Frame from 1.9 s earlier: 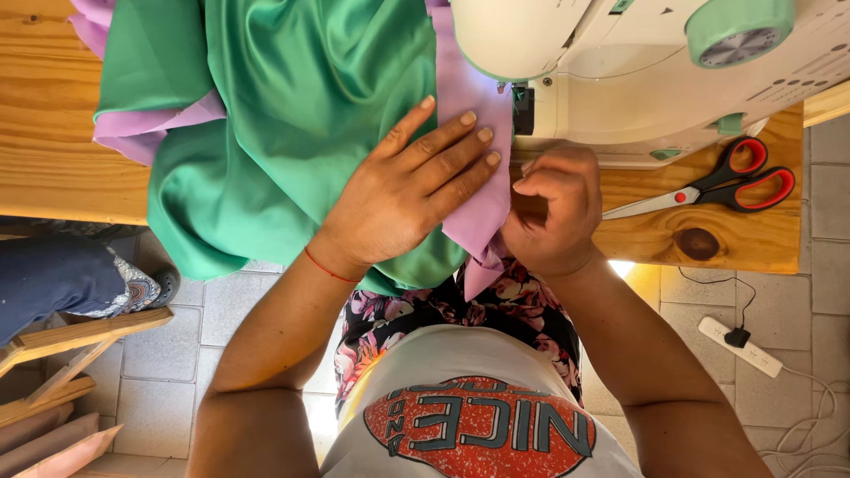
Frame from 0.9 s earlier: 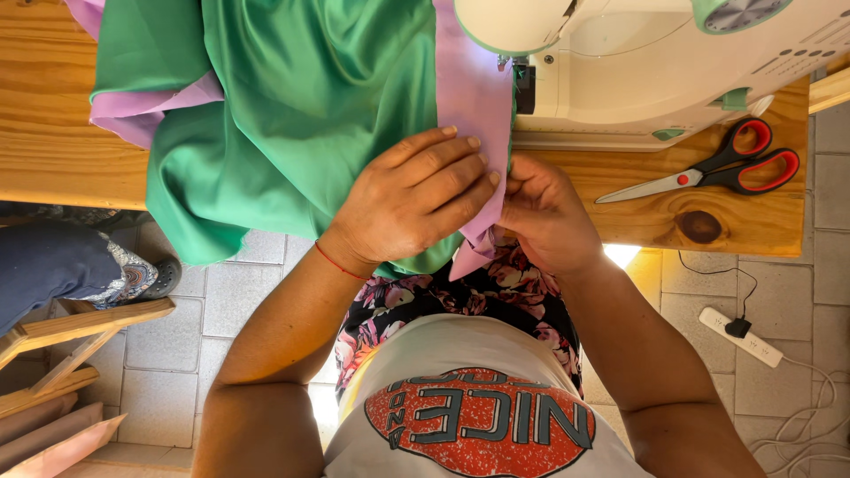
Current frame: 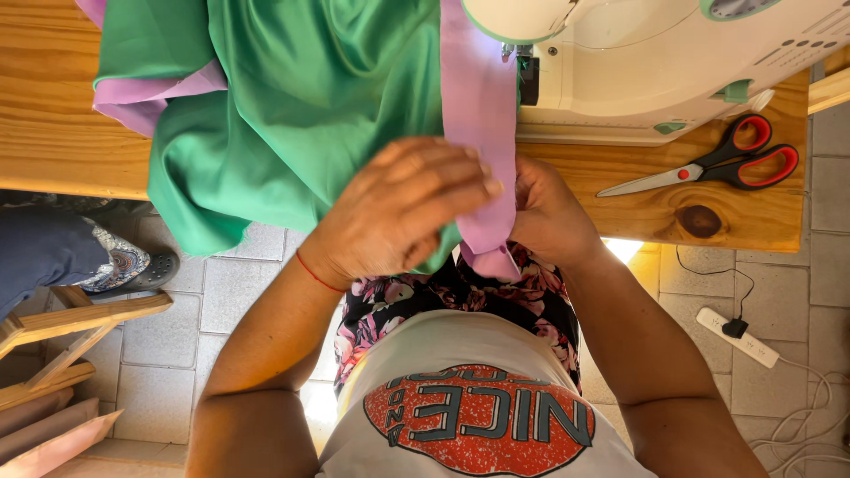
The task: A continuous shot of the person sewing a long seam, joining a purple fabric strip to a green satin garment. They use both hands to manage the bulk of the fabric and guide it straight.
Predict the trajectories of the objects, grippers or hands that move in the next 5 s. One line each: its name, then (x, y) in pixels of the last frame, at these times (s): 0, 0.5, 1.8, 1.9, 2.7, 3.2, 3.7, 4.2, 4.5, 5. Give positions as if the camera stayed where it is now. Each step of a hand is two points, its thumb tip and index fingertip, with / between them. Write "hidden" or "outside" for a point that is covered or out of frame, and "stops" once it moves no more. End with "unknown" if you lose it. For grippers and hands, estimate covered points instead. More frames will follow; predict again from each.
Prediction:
green satin garment: (288, 109) (290, 105) (290, 104) (289, 104) (288, 98) (286, 97) (285, 93) (287, 85) stops
left hand: (445, 209)/(492, 190) (487, 160)/(503, 155) (474, 230)/(495, 197) (481, 218)/(491, 198) (482, 212)/(486, 198) (479, 206)/(489, 200) (471, 202)/(494, 77) (485, 194)/(498, 81) (487, 188)/(498, 79) (489, 180)/(502, 73)
right hand: (467, 219)/(474, 195) (457, 260)/(477, 205) (513, 239)/(474, 226) (516, 237)/(469, 220) (534, 179)/(505, 180) (487, 126)/(476, 121) (490, 129)/(485, 133) (492, 140)/(486, 135) (490, 139)/(485, 136) (491, 128)/(485, 130)

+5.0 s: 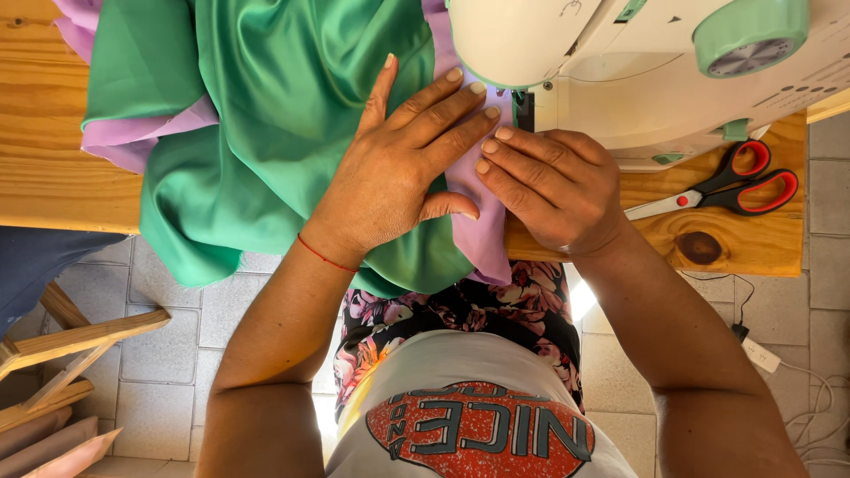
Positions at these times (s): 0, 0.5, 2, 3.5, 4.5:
green satin garment: (276, 131) (275, 131) (277, 139) (279, 157) (278, 143)
purple fabric strip: (465, 171) (465, 169) (471, 165) (466, 207) (473, 187)
left hand: (484, 219)/(495, 110) (482, 210)/(491, 103) (348, 142)/(335, 140) (446, 174)/(487, 146) (469, 213)/(492, 198)
right hand: (486, 168)/(480, 168) (488, 160)/(480, 160) (479, 187)/(470, 201) (460, 387)/(466, 377) (485, 232)/(465, 209)

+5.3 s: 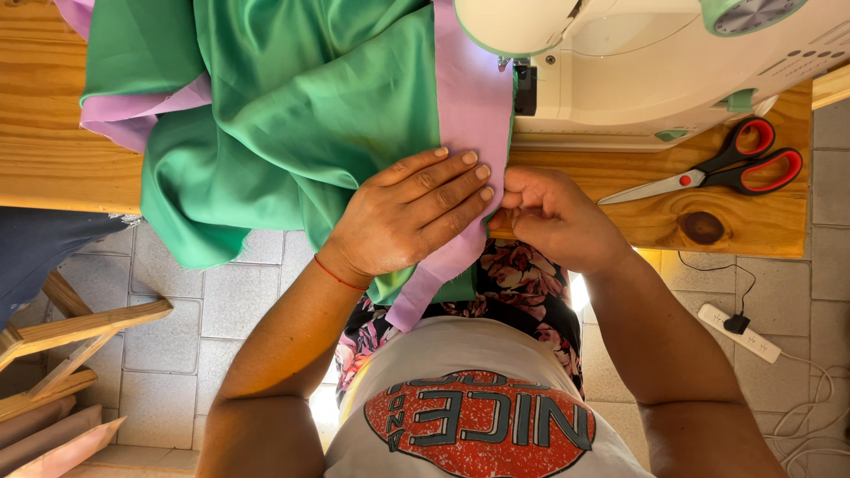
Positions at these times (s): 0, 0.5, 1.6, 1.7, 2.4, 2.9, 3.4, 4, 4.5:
left hand: (465, 208)/(492, 192) (484, 209)/(485, 200) (483, 201)/(483, 197) (480, 197)/(482, 202) (473, 231)/(482, 100) (473, 187)/(498, 91) (455, 184)/(502, 96) (470, 172)/(500, 92) (460, 170)/(498, 87)
right hand: (508, 220)/(465, 206) (502, 240)/(452, 205) (521, 132)/(512, 116) (513, 114)/(494, 96) (487, 151)/(477, 150) (495, 156)/(480, 154) (494, 150)/(479, 148) (491, 140)/(478, 143) (492, 138)/(478, 143)

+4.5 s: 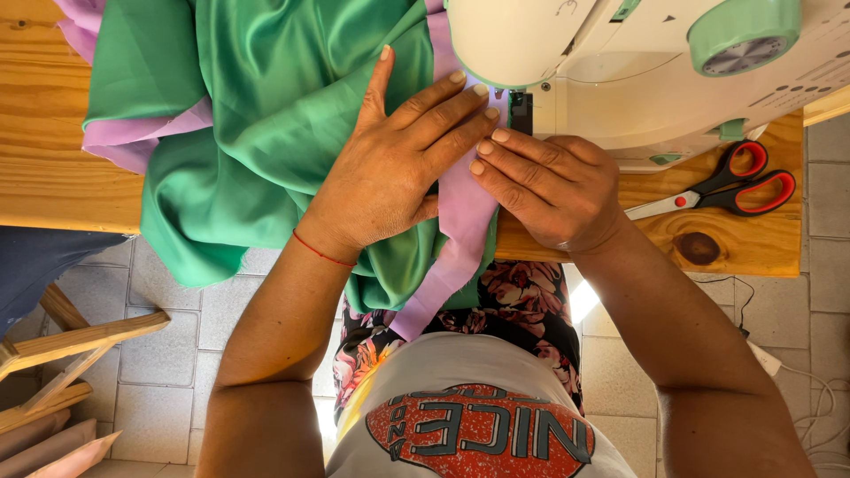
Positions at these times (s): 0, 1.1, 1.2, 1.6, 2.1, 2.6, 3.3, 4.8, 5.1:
purple fabric strip: (461, 183) (462, 184) (462, 184) (463, 182) (465, 181) (475, 197) (481, 192) (467, 183) (468, 183)
left hand: (456, 191)/(493, 113) (442, 185)/(493, 111) (444, 182)/(490, 112) (443, 183)/(494, 109) (446, 177)/(498, 107) (472, 158)/(506, 133) (459, 188)/(491, 174) (446, 138)/(494, 111) (458, 143)/(492, 117)
right hand: (487, 164)/(474, 168) (486, 154)/(476, 166) (486, 154)/(476, 166) (486, 151)/(479, 164) (488, 152)/(481, 164) (493, 164)/(489, 177) (527, 163)/(521, 185) (494, 169)/(492, 184) (495, 168)/(493, 181)

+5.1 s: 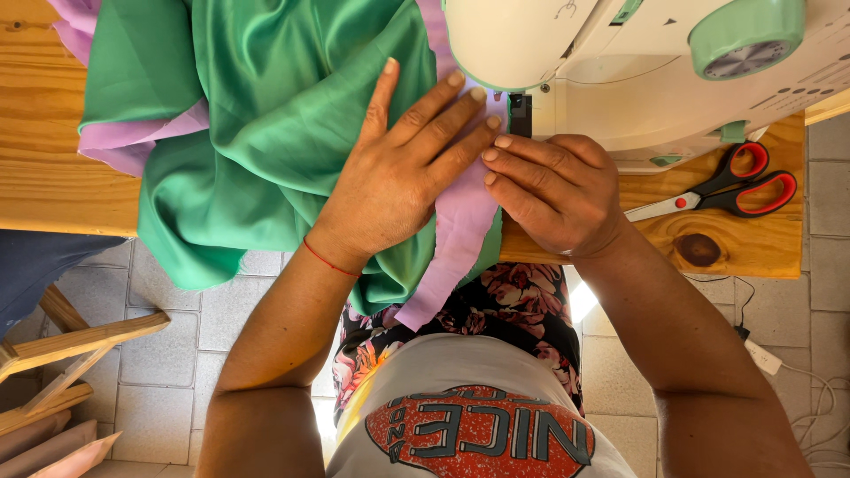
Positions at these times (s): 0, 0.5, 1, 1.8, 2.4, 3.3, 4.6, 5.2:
left hand: (457, 146)/(491, 119) (455, 146)/(493, 115) (457, 148)/(495, 118) (452, 145)/(495, 108) (472, 216)/(499, 198) (460, 228)/(480, 208) (454, 159)/(499, 120) (458, 154)/(500, 118)
right hand: (494, 172)/(492, 184) (494, 168)/(492, 182) (494, 163)/(489, 178) (490, 167)/(488, 179) (528, 167)/(528, 189) (487, 188)/(484, 193) (489, 188)/(479, 192) (488, 185)/(477, 188)

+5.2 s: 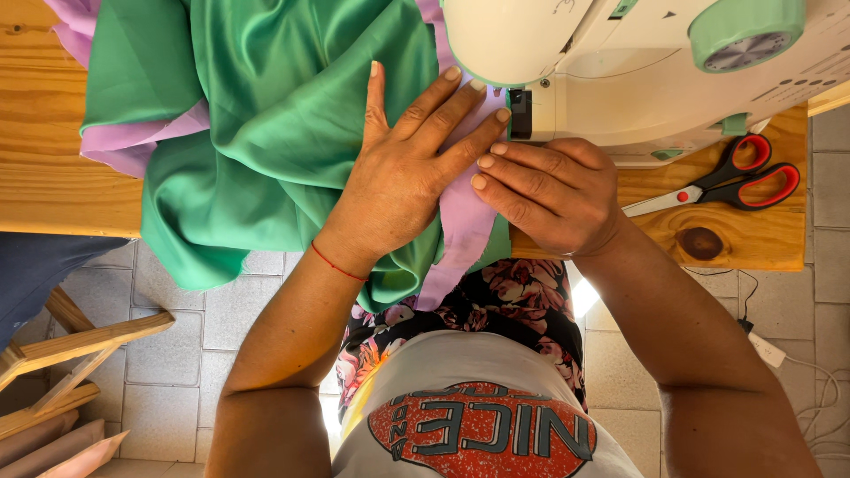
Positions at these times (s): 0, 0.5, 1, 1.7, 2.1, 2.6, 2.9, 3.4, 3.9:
left hand: (458, 151)/(500, 114) (462, 145)/(501, 106) (461, 138)/(503, 100) (463, 144)/(504, 110) (454, 138)/(502, 99) (432, 154)/(400, 71) (423, 150)/(399, 55) (455, 159)/(491, 110) (462, 152)/(500, 110)

